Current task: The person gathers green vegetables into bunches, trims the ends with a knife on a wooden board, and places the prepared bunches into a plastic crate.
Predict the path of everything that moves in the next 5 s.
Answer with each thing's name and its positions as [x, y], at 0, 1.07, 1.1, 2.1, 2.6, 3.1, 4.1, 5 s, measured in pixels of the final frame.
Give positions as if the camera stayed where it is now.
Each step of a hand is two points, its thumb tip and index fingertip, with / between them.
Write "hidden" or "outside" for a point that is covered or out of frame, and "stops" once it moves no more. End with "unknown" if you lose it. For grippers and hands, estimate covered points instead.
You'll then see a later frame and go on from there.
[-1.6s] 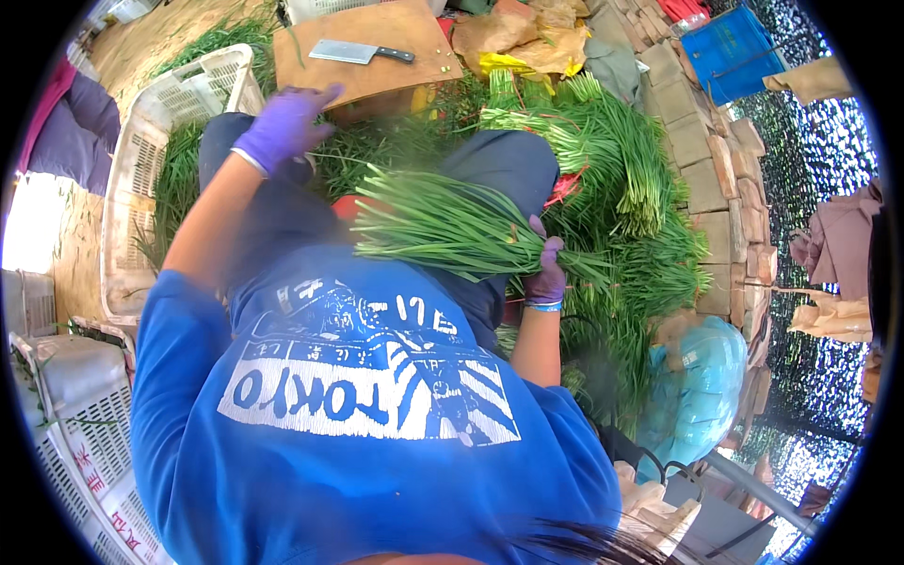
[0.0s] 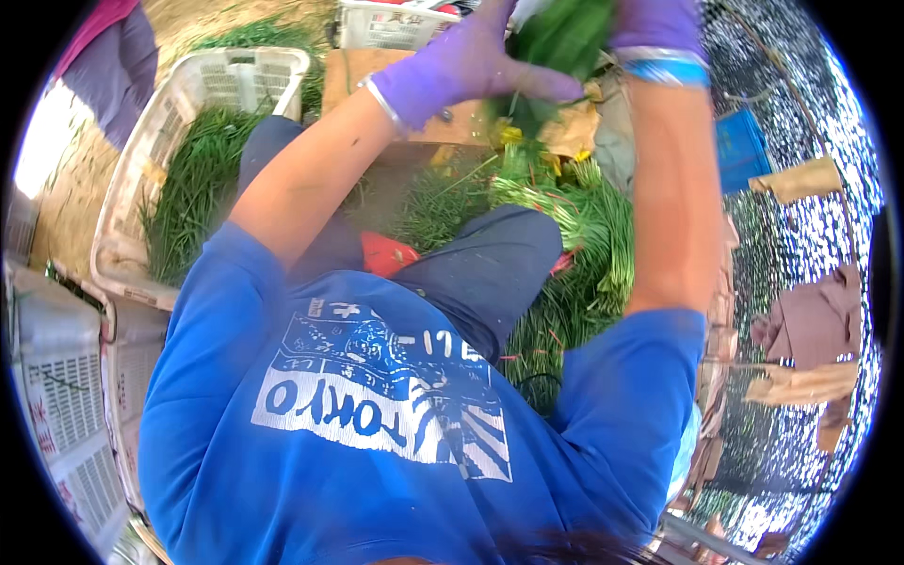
bunch of green chives: [558, 49] [318, 88] [320, 86] [292, 93] [306, 93] [283, 98] [266, 126] [233, 197]
cleaver with black handle: [408, 101] [408, 101] [408, 101] [408, 101] [408, 101] [408, 101] [408, 101] [429, 119]
left hand: [552, 65]/outside [339, 69]/[337, 39] [346, 70]/[343, 40] [307, 76]/[307, 46] [341, 88]/[333, 58] [324, 98]/[313, 65] [229, 92]/[236, 79] [219, 181]/[224, 170]
right hand: outside [398, 181]/[410, 121] [394, 175]/[408, 129] [385, 194]/[384, 191] [374, 196]/[384, 171] [365, 194]/[376, 175] [426, 211]/[421, 200] [456, 144]/[457, 143]

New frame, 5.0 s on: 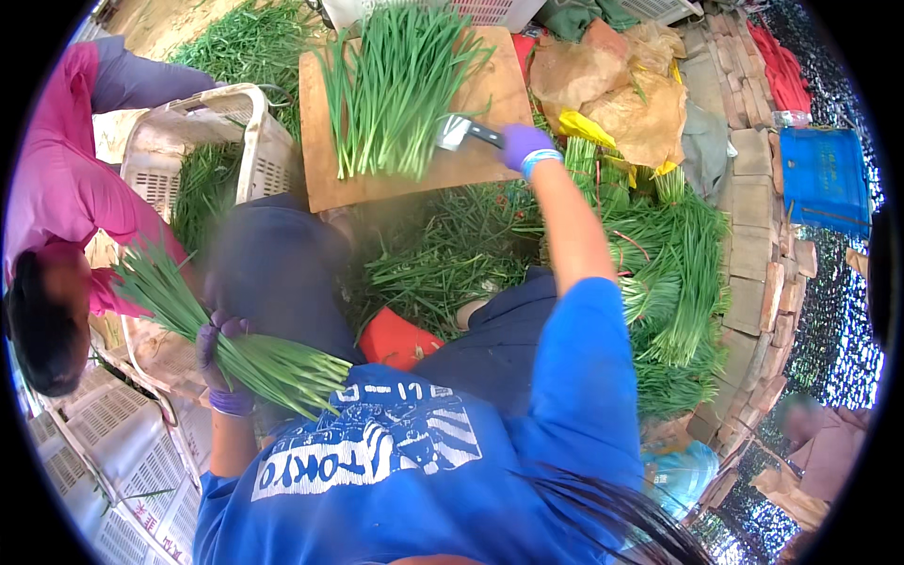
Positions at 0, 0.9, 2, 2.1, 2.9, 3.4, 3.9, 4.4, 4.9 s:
bunch of green chives: [233, 339] [232, 303] [226, 335] [220, 332] [208, 327] [216, 324] [219, 322] [384, 349] [577, 402]
cleaver with black handle: [463, 131] [621, 408] [618, 384] stops
loose bunch of green chives: [395, 96] [395, 96] [402, 93] [398, 91] [393, 89] [402, 110] [395, 119] stops
left hand: [211, 328]/[212, 310] [215, 289]/[228, 248] [229, 333]/[232, 279] [226, 337]/[229, 284] [215, 335]/[226, 282] [216, 335]/[228, 280] [214, 326]/[228, 280] [399, 381]/[431, 371] [375, 412]/[432, 340]
right hand: [506, 153]/[508, 146] [587, 396]/[585, 404] [457, 113]/[516, 125] [425, 106]/[494, 117] [375, 139]/[431, 95] [340, 152]/[364, 103] [359, 192]/[363, 193] [370, 357]/[342, 280] [625, 397]/[595, 368]

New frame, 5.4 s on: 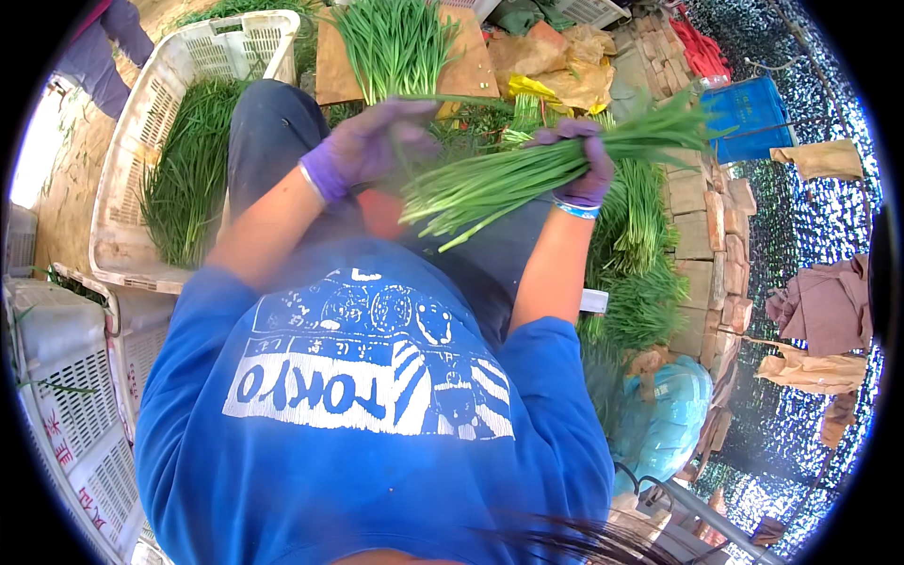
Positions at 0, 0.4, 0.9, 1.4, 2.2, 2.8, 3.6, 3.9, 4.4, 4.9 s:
bunch of green chives: [551, 162] [581, 176] [566, 187] [597, 201] [563, 164] [539, 146] [529, 148] [522, 150] [513, 158] [519, 164]
left hand: [402, 104]/[440, 111] [370, 164]/[375, 121] [458, 188]/[513, 162] [351, 161]/[374, 121] [489, 204]/[499, 163] [421, 151]/[429, 139] [425, 160]/[432, 152] [406, 148]/[410, 154] [411, 134]/[419, 137] [429, 180]/[440, 174]
right hand: [602, 147]/[581, 132] [661, 181]/[653, 169] [633, 177]/[628, 168] [659, 204]/[658, 194] [637, 170]/[631, 164] [603, 159]/[600, 152] [593, 159]/[591, 150] [590, 157]/[586, 151] [551, 133]/[545, 130] [548, 132]/[543, 129]

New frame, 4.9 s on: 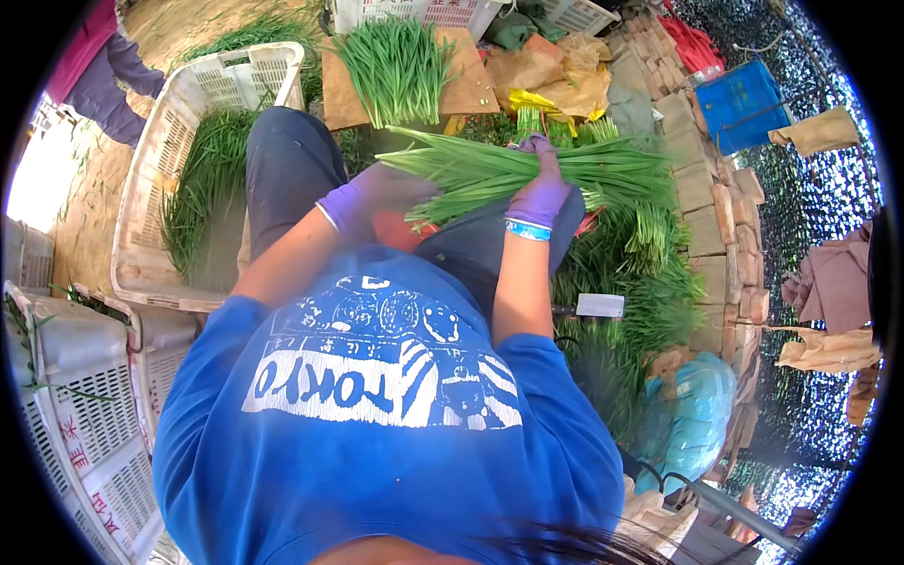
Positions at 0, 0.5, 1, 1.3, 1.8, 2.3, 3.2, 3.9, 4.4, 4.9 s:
bunch of green chives: [520, 172] [522, 173] [545, 185] [538, 182] [570, 190] [547, 181] [406, 78] [458, 117] [498, 157] [471, 112]
left hand: [434, 194]/[444, 188] [442, 185]/[454, 185] [343, 190]/[344, 194] [441, 189]/[444, 174] [356, 161]/[360, 138] [453, 215]/[453, 218] [437, 129]/[437, 93] [414, 161]/[418, 154] [377, 165]/[403, 148] [389, 144]/[395, 128]
right hand: [544, 139]/[539, 137] [543, 143]/[541, 141] [603, 172]/[600, 169] [591, 160]/[588, 157] [622, 181]/[618, 177] [597, 167]/[594, 165] [385, 198]/[381, 178] [408, 201]/[403, 190] [435, 185]/[434, 171] [407, 199]/[407, 182]

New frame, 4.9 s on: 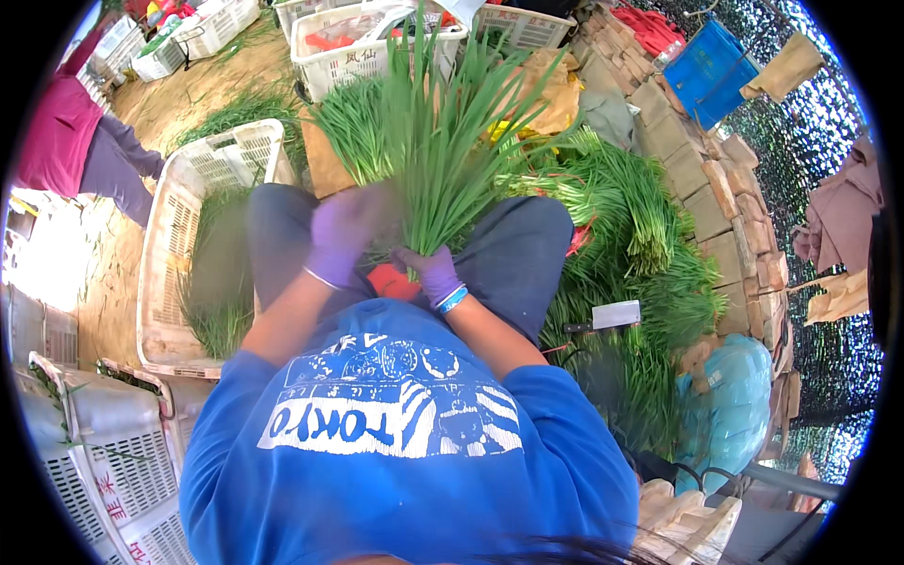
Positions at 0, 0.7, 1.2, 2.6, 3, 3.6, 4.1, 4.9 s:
bunch of green chives: [445, 155] [418, 171] [428, 171] [459, 154] [405, 154] [395, 160] [398, 156] [425, 167]
left hand: [373, 202]/[376, 186] [405, 233]/[407, 221] [392, 235]/[402, 198] [398, 247]/[399, 237] [327, 139]/[352, 123] [354, 150]/[356, 132] [348, 150]/[347, 129] [273, 134]/[288, 116]

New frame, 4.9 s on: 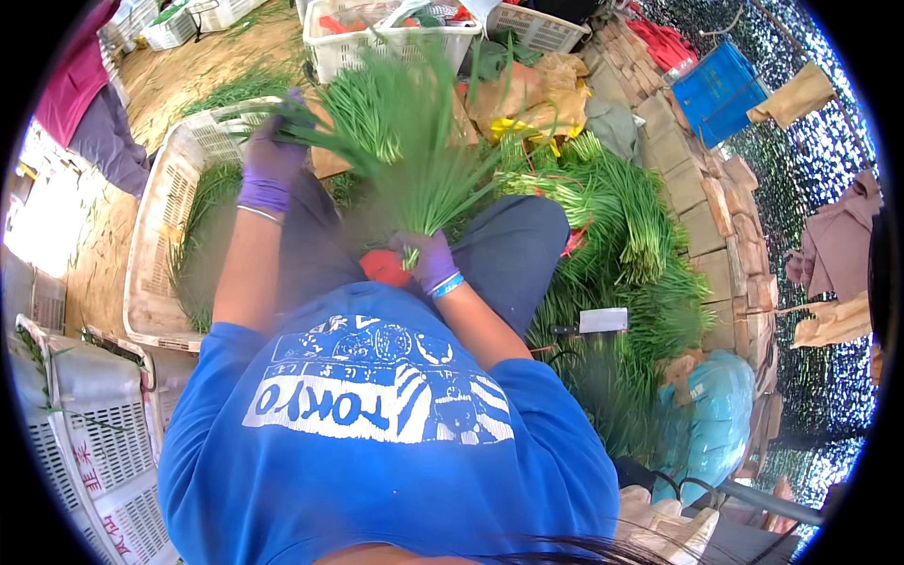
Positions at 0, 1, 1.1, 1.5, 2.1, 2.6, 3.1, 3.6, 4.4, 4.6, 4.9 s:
bunch of green chives: [421, 155] [460, 36] [419, 87] [387, 115] hidden hidden hidden hidden hidden hidden hidden
bunch of long green chives: hidden hidden hidden hidden hidden hidden [247, 294] [225, 294] [250, 274] [257, 270] [242, 251]
left hand: [272, 110]/[288, 93] [256, 285]/[268, 288] [251, 283]/[261, 289] [217, 299]/[212, 295] [267, 341]/[225, 317] [260, 334]/[220, 316] [270, 326]/[228, 324] [216, 317]/[226, 325] [275, 307]/[284, 315] [278, 339]/[283, 321] [261, 306]/[266, 309]
right hand: [398, 242]/[394, 222] [426, 96]/[435, 92] [409, 147]/[419, 131] [398, 165]/[425, 141] [400, 138]/[410, 111] unknown

